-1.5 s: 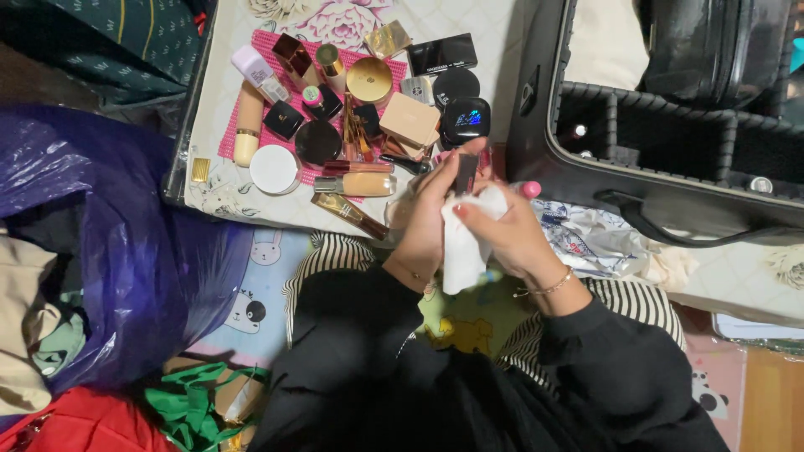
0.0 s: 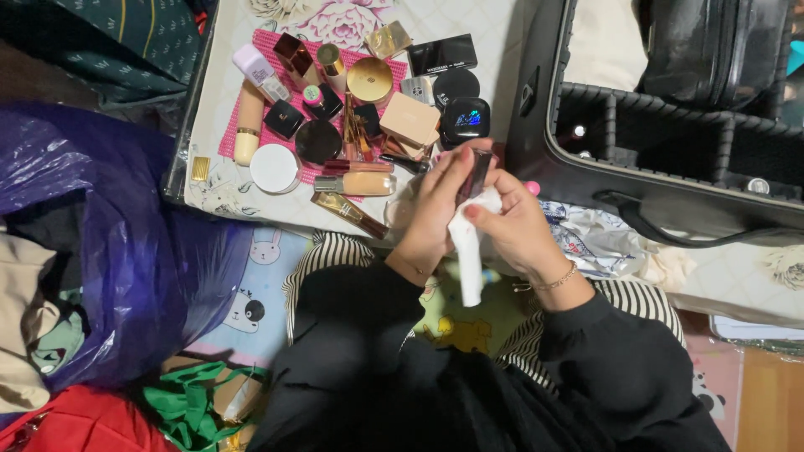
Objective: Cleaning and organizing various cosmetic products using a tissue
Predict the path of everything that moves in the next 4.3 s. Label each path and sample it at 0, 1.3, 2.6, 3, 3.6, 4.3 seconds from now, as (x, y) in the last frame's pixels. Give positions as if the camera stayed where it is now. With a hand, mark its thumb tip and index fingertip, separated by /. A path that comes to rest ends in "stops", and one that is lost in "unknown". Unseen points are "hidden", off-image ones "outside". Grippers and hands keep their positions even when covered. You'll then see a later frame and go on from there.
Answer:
dark lip gloss tube: (474, 178) (454, 160) hidden hidden hidden (462, 163)
lip gloss cap with applicator wand: (480, 163) (435, 140) hidden hidden hidden hidden
white tissue: (469, 244) (488, 271) (465, 214) (454, 215) (456, 215) (450, 219)
left hand: (469, 150)/(487, 138) (416, 132)/(429, 115) (461, 153)/(476, 154) (449, 152)/(462, 149) (452, 160)/(458, 161) (449, 155)/(462, 156)
right hand: (459, 206)/(471, 183) (471, 198)/(466, 187) (474, 171)/(477, 171) (462, 179)/(462, 182) (465, 174)/(466, 181) (464, 183)/(456, 185)

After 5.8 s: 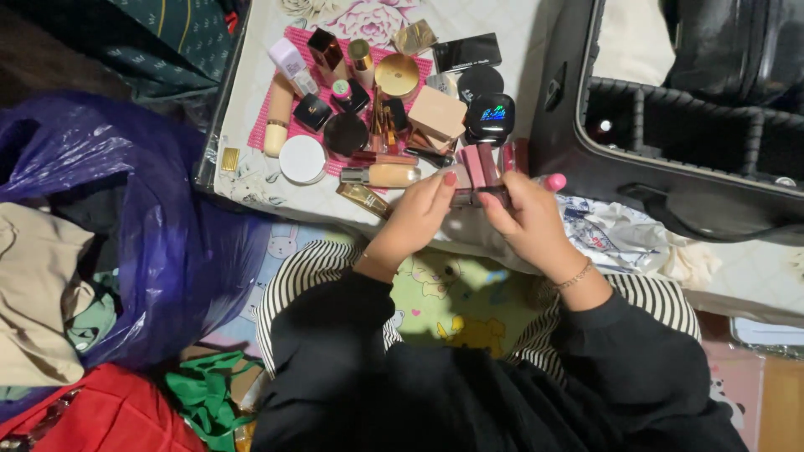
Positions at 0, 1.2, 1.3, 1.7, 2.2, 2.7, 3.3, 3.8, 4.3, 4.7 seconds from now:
dark lip gloss tube: (475, 197) (467, 193) (466, 193) (461, 193) (455, 189) (451, 186) (457, 165) (469, 161) stops
lip gloss cap with applicator wand: (498, 197) (495, 192) (497, 192) (519, 185) (552, 182) (539, 177) (522, 202) (503, 221) stops
white tissue: (518, 249) (533, 264) (534, 262) (540, 258) (554, 246) (549, 247) (527, 251) (520, 259) stops
left hand: (447, 177)/(452, 201) (451, 175)/(454, 192) (449, 173)/(454, 191) (447, 171)/(447, 201) (438, 168)/(438, 198) (434, 167)/(441, 198) (442, 139)/(464, 175) (453, 135)/(478, 171) stops
right hand: (482, 198)/(495, 194) (493, 197)/(485, 183) (493, 194)/(480, 176) (504, 194)/(499, 176) (541, 178)/(531, 161) (523, 184)/(518, 170) (506, 207)/(509, 192) (493, 227)/(492, 220) (493, 224)/(491, 213) (493, 224)/(493, 206)

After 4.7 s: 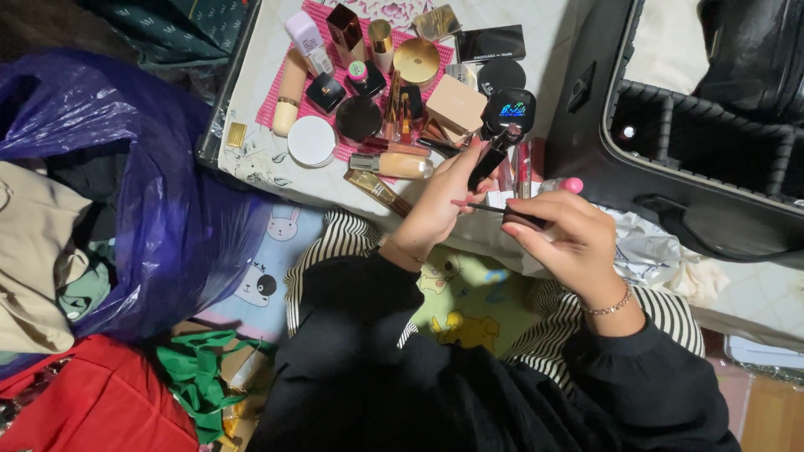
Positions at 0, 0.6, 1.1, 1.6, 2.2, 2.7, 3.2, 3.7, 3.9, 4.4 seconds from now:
dark lip gloss tube: (490, 159) (490, 161) (491, 162) (497, 172) (501, 180) (508, 191) (503, 181) (497, 182) (498, 183) (505, 188)
lip gloss cap with applicator wand: (524, 218) (524, 221) (526, 217) (633, 178) (625, 190) (537, 190) (536, 182) (528, 185) (524, 186) (525, 191)
white tissue: (534, 262) (534, 263) (536, 261) (577, 227) (569, 227) (533, 235) (549, 246) (553, 255) (548, 253) (542, 267)
left hand: (481, 128)/(499, 168) (484, 129)/(498, 167) (482, 134)/(498, 173) (482, 154)/(500, 171) (487, 160)/(497, 177) (502, 168)/(486, 198) (494, 167)/(495, 177) (489, 166)/(489, 175) (490, 169)/(490, 177) (498, 173)/(493, 183)
right hand: (510, 222)/(512, 204) (511, 228)/(514, 208) (514, 227)/(517, 207) (640, 175)/(643, 167) (611, 179)/(616, 171) (552, 185)/(536, 164) (562, 176)/(544, 198) (527, 199)/(537, 176) (544, 185)/(532, 186) (535, 178)/(532, 204)

